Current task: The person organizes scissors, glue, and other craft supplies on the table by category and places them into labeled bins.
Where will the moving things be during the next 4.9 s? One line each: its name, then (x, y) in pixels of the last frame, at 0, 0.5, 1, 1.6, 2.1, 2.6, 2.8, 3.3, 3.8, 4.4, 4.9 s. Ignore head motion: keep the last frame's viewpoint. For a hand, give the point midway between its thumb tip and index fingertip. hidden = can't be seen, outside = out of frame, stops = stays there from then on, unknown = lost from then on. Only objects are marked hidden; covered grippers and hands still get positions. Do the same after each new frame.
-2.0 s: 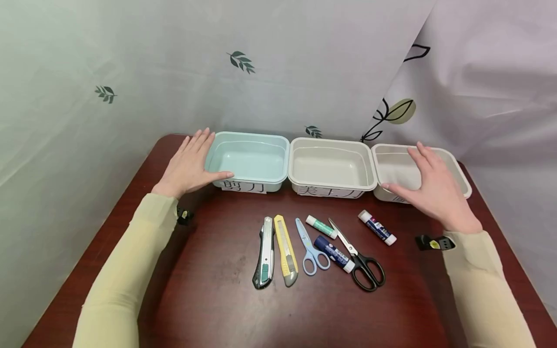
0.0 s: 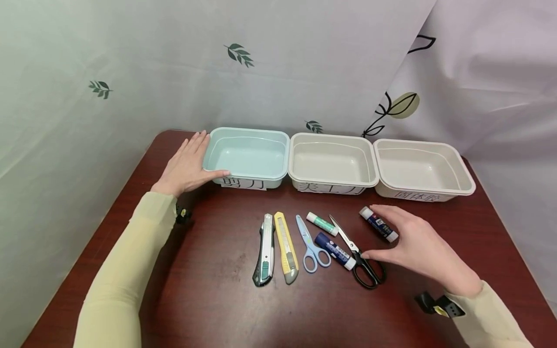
black-handled scissors: (358, 254) (358, 254) (357, 251) (358, 246) (358, 246) (359, 242) (359, 238) (350, 224) (334, 207) (319, 180) (303, 161)
right hand: (366, 233) (358, 260) (361, 261) (365, 261) (365, 258) (365, 255) (365, 251) (356, 235) (338, 218) (323, 191) (306, 171)

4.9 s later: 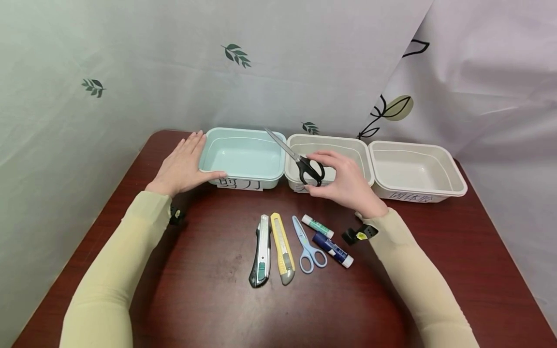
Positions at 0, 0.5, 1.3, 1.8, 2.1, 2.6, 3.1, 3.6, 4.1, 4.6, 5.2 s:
black-handled scissors: (300, 161) (285, 145) (259, 149) (253, 156) (252, 165) stops
right hand: (303, 172) (287, 154) (262, 153) (253, 155) (251, 156) (249, 148) (256, 148) (270, 161) (283, 183) (296, 208) (302, 239)

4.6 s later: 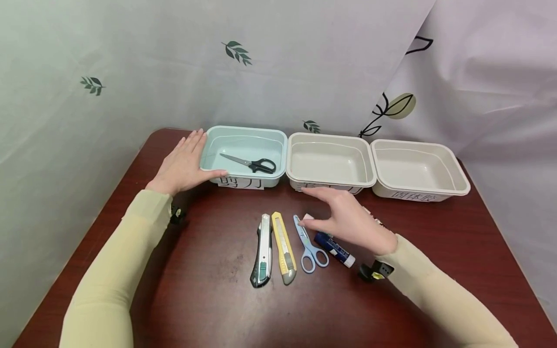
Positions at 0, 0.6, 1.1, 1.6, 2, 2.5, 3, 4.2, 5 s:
light blue scissors: (309, 246) (309, 246) (309, 246) (309, 246) (306, 244) (309, 238) (313, 234) (312, 225) (292, 182)
green and white glue stick: (319, 226) (319, 226) (319, 226) (323, 220) (328, 210) (331, 202) stops
dark blue glue stick with blue cap: (334, 249) (334, 249) (333, 241) (332, 233) (345, 236) (348, 223) stops
right hand: (297, 207) (304, 239) (302, 259) (304, 259) (299, 254) (308, 247) (316, 245) (314, 237) (298, 196)

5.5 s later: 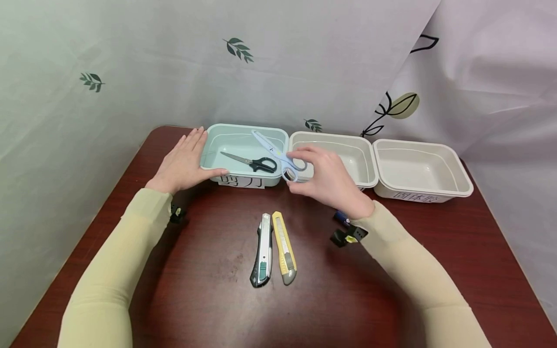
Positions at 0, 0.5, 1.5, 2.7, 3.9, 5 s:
light blue scissors: (281, 158) (266, 132) (254, 153) (256, 158) stops
right hand: (285, 169) (268, 142) (251, 151) (269, 158) (278, 237) (278, 247)

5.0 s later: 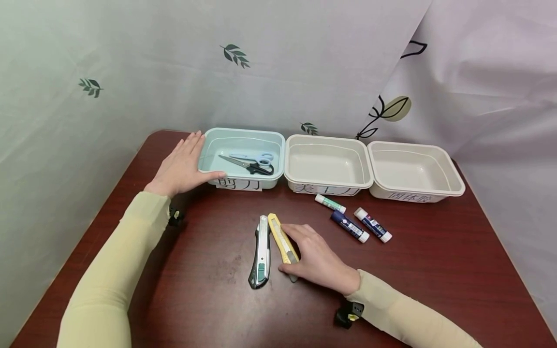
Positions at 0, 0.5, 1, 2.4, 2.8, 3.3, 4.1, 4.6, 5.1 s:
yellow utility knife: (284, 246) (287, 236) (293, 228) (302, 224) (304, 219) (308, 208) (334, 165) (344, 144) (338, 138)
right hand: (275, 248) (284, 241) (297, 230) (308, 227) (310, 222) (313, 211) (342, 169) (353, 148) (346, 141)

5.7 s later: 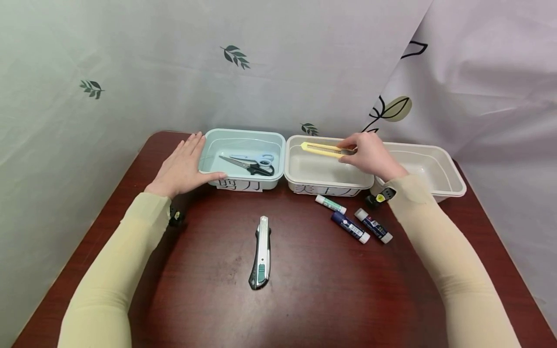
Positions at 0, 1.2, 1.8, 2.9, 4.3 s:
yellow utility knife: (329, 151) (320, 170) stops
right hand: (336, 152) (328, 169) (325, 164) (325, 152) (293, 200)

